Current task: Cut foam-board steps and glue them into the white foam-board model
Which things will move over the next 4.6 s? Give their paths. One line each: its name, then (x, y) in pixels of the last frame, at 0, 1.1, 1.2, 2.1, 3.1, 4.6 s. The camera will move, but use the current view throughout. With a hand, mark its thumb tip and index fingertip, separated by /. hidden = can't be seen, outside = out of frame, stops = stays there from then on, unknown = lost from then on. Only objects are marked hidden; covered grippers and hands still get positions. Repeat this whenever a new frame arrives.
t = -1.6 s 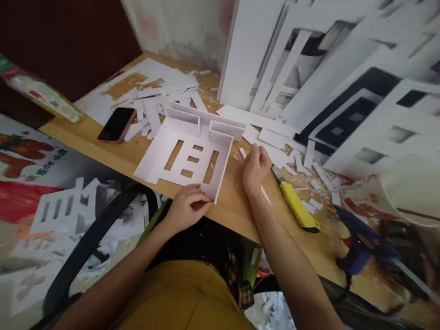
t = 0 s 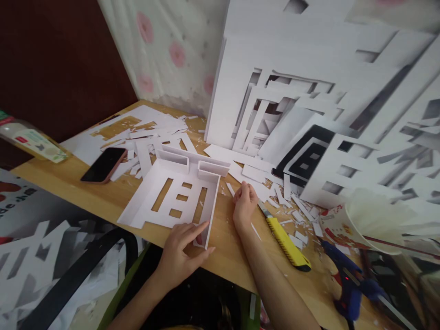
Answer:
white foam-board building model: (179, 192) (179, 192) (179, 192) (160, 181) (186, 191) (186, 191)
rectangular white foam piece: (254, 173) (254, 173) (254, 173) (254, 173) (253, 173) (138, 158)
left hand: (211, 245)/(211, 222) (202, 241)/(207, 222) (179, 212)/(183, 197) (155, 148)/(152, 152) (243, 170)/(252, 163) (126, 156)/(133, 157)
right hand: (244, 181)/(244, 197) (243, 181)/(243, 197) (243, 181)/(243, 197) (244, 181)/(242, 195) (223, 197)/(225, 210) (222, 192)/(228, 208)

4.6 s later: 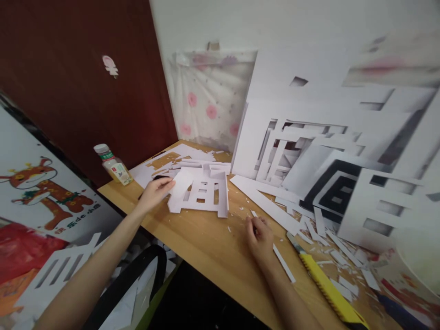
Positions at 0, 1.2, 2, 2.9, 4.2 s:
thin white foam strip: (276, 251) (276, 251) (276, 251) (276, 251) (306, 289)
rectangular white foam piece: (180, 184) (193, 218) (191, 237) (181, 246) (180, 246)
left hand: (176, 182)/(177, 183) (188, 215)/(190, 218) (186, 234)/(182, 239) (176, 243)/(177, 248) (168, 240)/(173, 242)
right hand: (248, 218)/(255, 235) (274, 265)/(283, 259) (278, 275)/(285, 276) (284, 278)/(285, 278) outside

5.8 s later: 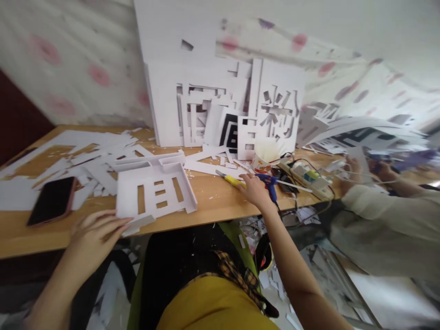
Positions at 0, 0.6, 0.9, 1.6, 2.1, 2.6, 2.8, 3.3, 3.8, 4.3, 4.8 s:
white foam-board building model: (154, 190) (154, 190) (154, 190) (175, 169) stops
yellow utility knife: (234, 182) (244, 178) (220, 192) (210, 167) (213, 180) (215, 184) (216, 186) (208, 196) (207, 200) (202, 199) (199, 188)
rectangular white foam piece: (139, 223) (137, 221) (136, 225) (170, 195) (171, 195) (177, 189) (192, 189) (164, 154) (174, 154) stops
left hand: (124, 224)/(130, 223) (126, 222)/(131, 220) (125, 223)/(130, 221) (160, 196)/(164, 195) (163, 196)/(167, 194) (168, 191)/(171, 189) (184, 191)/(188, 190) (153, 161)/(156, 151) (165, 156)/(171, 155) stops
right hand: (239, 184)/(239, 179) (242, 179)/(241, 185) (209, 198)/(214, 200) (209, 175)/(211, 178) (212, 187)/(213, 192) (211, 191)/(212, 190) (214, 194)/(217, 180) (208, 202)/(207, 186) (207, 204)/(206, 187) (203, 201)/(200, 186) (199, 193)/(198, 173)

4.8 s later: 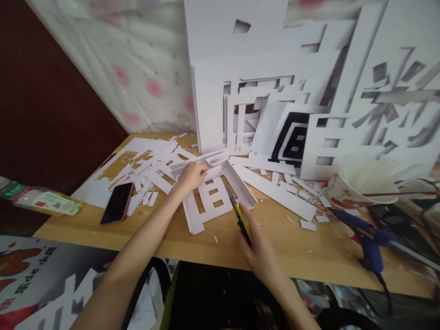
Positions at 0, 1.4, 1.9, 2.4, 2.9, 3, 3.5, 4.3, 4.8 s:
yellow utility knife: (241, 219) (249, 230) (249, 225) (237, 207) (230, 202) (225, 201) (215, 199) stops
rectangular white foam piece: (214, 171) (206, 173) (205, 165) stops
left hand: (205, 173)/(211, 172) (202, 173)/(205, 174) (207, 171)/(205, 175) (207, 173)/(204, 179) (205, 174)/(203, 179) (205, 174)/(203, 179) stops
right hand: (240, 231)/(240, 203) (248, 242)/(251, 216) (248, 238)/(249, 213) (235, 217)/(235, 194) (229, 214)/(228, 191) (226, 214)/(223, 192) (217, 208)/(212, 190) stops

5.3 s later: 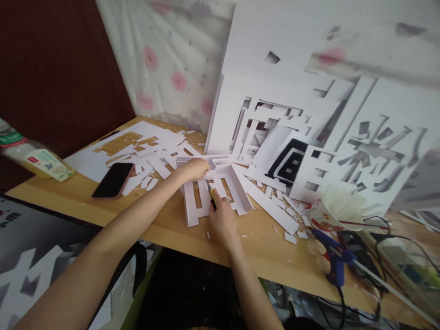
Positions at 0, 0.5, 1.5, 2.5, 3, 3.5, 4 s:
yellow utility knife: (212, 197) (212, 197) (247, 191) (264, 162) (279, 135) stops
rectangular white foam piece: (211, 166) (211, 166) (216, 161) (282, 132) (272, 124) stops
left hand: (203, 173)/(203, 178) (202, 172)/(206, 174) (209, 162)/(215, 144) (271, 127)/(266, 141) (260, 120)/(256, 136) stops
right hand: (214, 205)/(213, 189) (214, 206)/(211, 189) (232, 196)/(235, 193) unknown

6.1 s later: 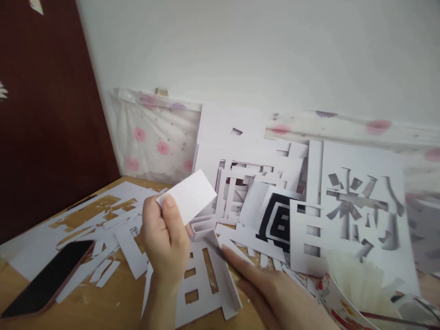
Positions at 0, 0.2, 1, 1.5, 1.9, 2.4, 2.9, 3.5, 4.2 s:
yellow utility knife: hidden (330, 228) (270, 232) (276, 219) (279, 218) (273, 315) outside outside outside
rectangular white foam piece: (188, 197) (225, 207) (246, 221) (239, 222) (225, 212) (158, 237) (186, 238) (188, 241) (188, 242)
small square foam offcut: hidden hidden hidden hidden (264, 226) outside outside stops
left hand: (172, 197)/(180, 214) (205, 199)/(208, 221) (242, 201)/(247, 236) (242, 211)/(232, 232) (230, 205)/(226, 222) (161, 238)/(163, 230) (187, 240)/(192, 237) stops

